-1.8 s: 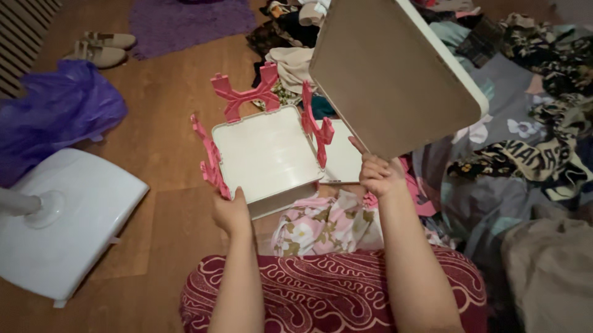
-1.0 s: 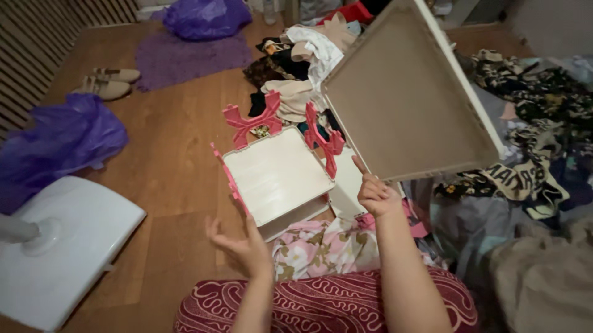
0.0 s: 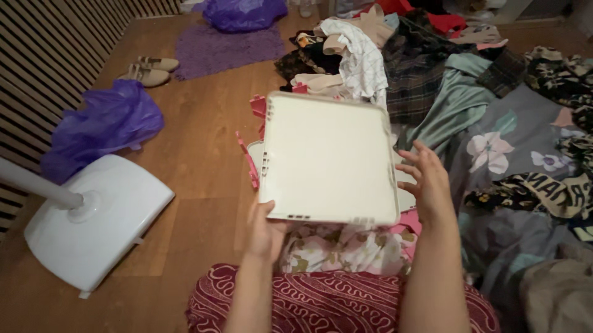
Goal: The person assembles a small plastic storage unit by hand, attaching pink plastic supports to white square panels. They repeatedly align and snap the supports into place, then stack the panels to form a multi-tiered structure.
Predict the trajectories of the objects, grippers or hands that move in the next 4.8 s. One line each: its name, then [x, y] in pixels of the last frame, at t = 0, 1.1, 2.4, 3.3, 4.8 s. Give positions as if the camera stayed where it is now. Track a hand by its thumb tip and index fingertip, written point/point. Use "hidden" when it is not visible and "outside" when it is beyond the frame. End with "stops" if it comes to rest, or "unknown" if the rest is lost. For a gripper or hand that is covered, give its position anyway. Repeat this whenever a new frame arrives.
white square plastic panel: [329, 159] [327, 193] [319, 128] [298, 136] [293, 125]
pink and white tiered storage unit: [255, 153] [255, 153] [276, 179] [263, 188] [246, 190]
left hand: [272, 202]/[275, 180] [244, 201]/[257, 180] [272, 173]/[259, 159] [294, 194]/[276, 199] [271, 178]/[271, 173]
right hand: [425, 153]/[416, 144] [426, 158]/[402, 147] [348, 167]/[349, 154] [357, 152]/[350, 148] [348, 122]/[339, 121]

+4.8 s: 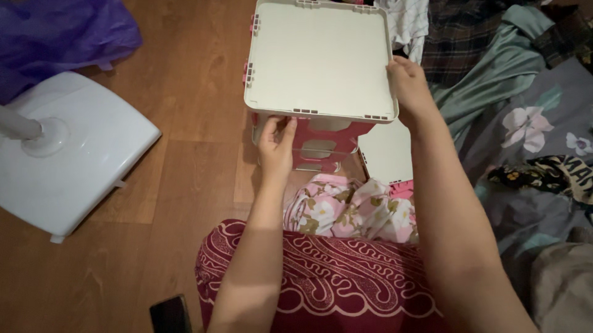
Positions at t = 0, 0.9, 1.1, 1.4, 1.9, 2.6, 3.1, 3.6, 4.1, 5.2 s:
left hand: [293, 122]/[292, 116] [295, 125]/[293, 120] [294, 123]/[292, 118] [295, 124]/[291, 116] [295, 123]/[293, 116] [297, 126]/[293, 118] [296, 123]/[295, 119] [298, 125]/[295, 117] [296, 109]/[301, 107] [296, 110]/[297, 102]
right hand: [390, 63]/[376, 61] [387, 56]/[374, 56] [390, 59]/[377, 57] [391, 59]/[378, 57] [390, 62]/[377, 59] [391, 61]/[377, 59] [390, 62]/[375, 58] [390, 63]/[377, 59] [396, 61]/[383, 57] [326, 35]/[324, 72]

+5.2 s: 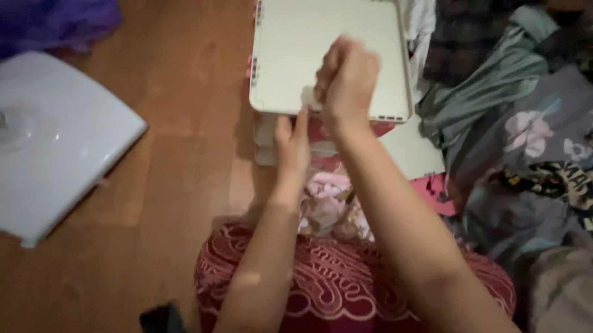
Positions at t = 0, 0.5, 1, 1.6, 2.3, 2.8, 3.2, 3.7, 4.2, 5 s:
white square plastic panel: [324, 56] [324, 49] [326, 53] [329, 53] [328, 56] [324, 60] [338, 48] [332, 51] [330, 61] [335, 55]
pink and white tiered storage unit: [315, 141] [318, 138] [322, 140] [322, 140] [319, 141] [312, 141] [309, 126] [309, 133] [311, 143] [320, 144]
left hand: [302, 106]/[302, 97] [300, 105]/[301, 97] [302, 106]/[301, 100] [304, 107]/[307, 104] [306, 107]/[305, 98] [247, 121]/[248, 115] [291, 143]/[289, 144] [271, 129]/[268, 128] [335, 161]/[335, 165] [253, 106]/[268, 103]
right hand: [346, 27]/[342, 67] [503, 5]/[467, 49] [506, 36]/[470, 68] outside/[410, 53] [402, 26]/[388, 66] [369, 123]/[398, 101] [391, 78]/[428, 53] [364, 98]/[381, 79] [424, 88]/[402, 87] [368, 128]/[358, 128]

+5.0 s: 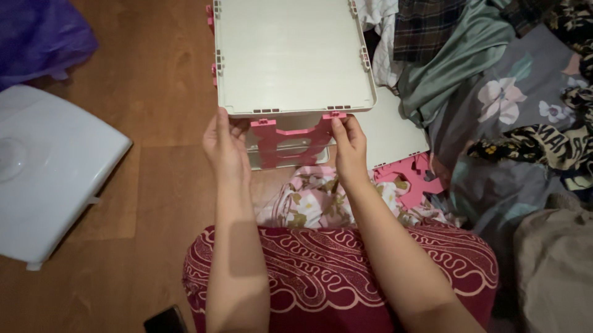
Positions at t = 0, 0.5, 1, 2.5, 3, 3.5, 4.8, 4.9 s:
left hand: [219, 111]/[234, 106] [219, 104]/[234, 102] [217, 94]/[234, 91] [220, 102]/[236, 101] [220, 109]/[235, 108] [221, 112]/[234, 110] [221, 108]/[239, 106] [222, 109]/[242, 104]
right hand: [336, 119]/[328, 120] [339, 118]/[329, 117] [340, 117]/[334, 124] [348, 116]/[339, 122] [346, 116]/[338, 123] [339, 125]/[357, 124] [362, 101]/[353, 101] [356, 100]/[349, 106]

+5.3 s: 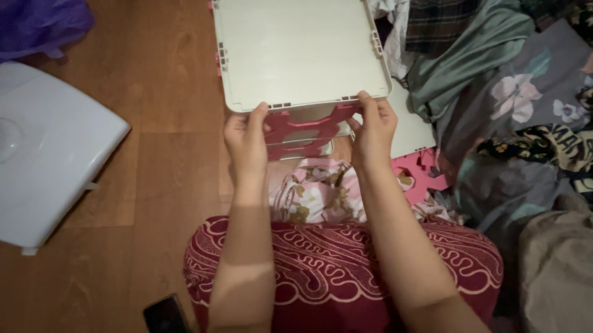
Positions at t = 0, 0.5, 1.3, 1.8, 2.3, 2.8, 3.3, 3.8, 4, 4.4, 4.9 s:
pink and white tiered storage unit: [301, 132] [303, 134] [298, 132] [297, 136] [294, 140] [286, 140] [288, 135] [281, 137] [275, 140] [287, 143] [295, 145]
left hand: [262, 105]/[265, 106] [262, 108]/[263, 102] [263, 107]/[264, 103] [262, 108]/[262, 104] [244, 106]/[251, 98] [247, 106]/[249, 97] [242, 106]/[235, 107] [234, 110]/[222, 90] [243, 118]/[223, 83] [262, 122]/[242, 96] [334, 134]/[321, 128]
right hand: [363, 96]/[359, 101] [364, 96]/[359, 102] [397, 1]/[381, 45] [395, 0]/[380, 42] [348, 27]/[353, 63] [294, 15]/[291, 61] [356, 62]/[340, 84] [283, 143]/[299, 104] [280, 146]/[302, 106] [318, 138]/[343, 96] [371, 113]/[404, 80]

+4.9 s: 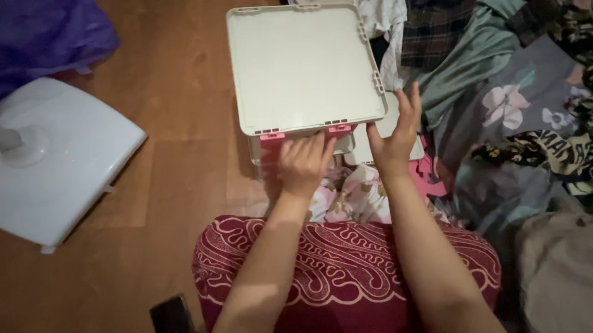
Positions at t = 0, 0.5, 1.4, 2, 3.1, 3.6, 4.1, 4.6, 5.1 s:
white square plastic panel: [304, 67] [307, 78] [307, 78] [308, 76] [308, 69] stops
left hand: [334, 138]/[322, 132] [333, 138]/[326, 133] [328, 137]/[322, 132] [328, 136]/[322, 133] [327, 137]/[321, 135] [281, 141]/[279, 153] [260, 139]/[252, 129] [276, 139]/[270, 128] [272, 137]/[271, 129]
right hand: [368, 119]/[396, 89] [353, 124]/[351, 113] [356, 121]/[356, 114] [353, 123]/[353, 113] [364, 123]/[363, 106] [389, 41]/[374, 78] [376, 43]/[373, 79] [353, 67]/[354, 95] [298, 133]/[286, 117]

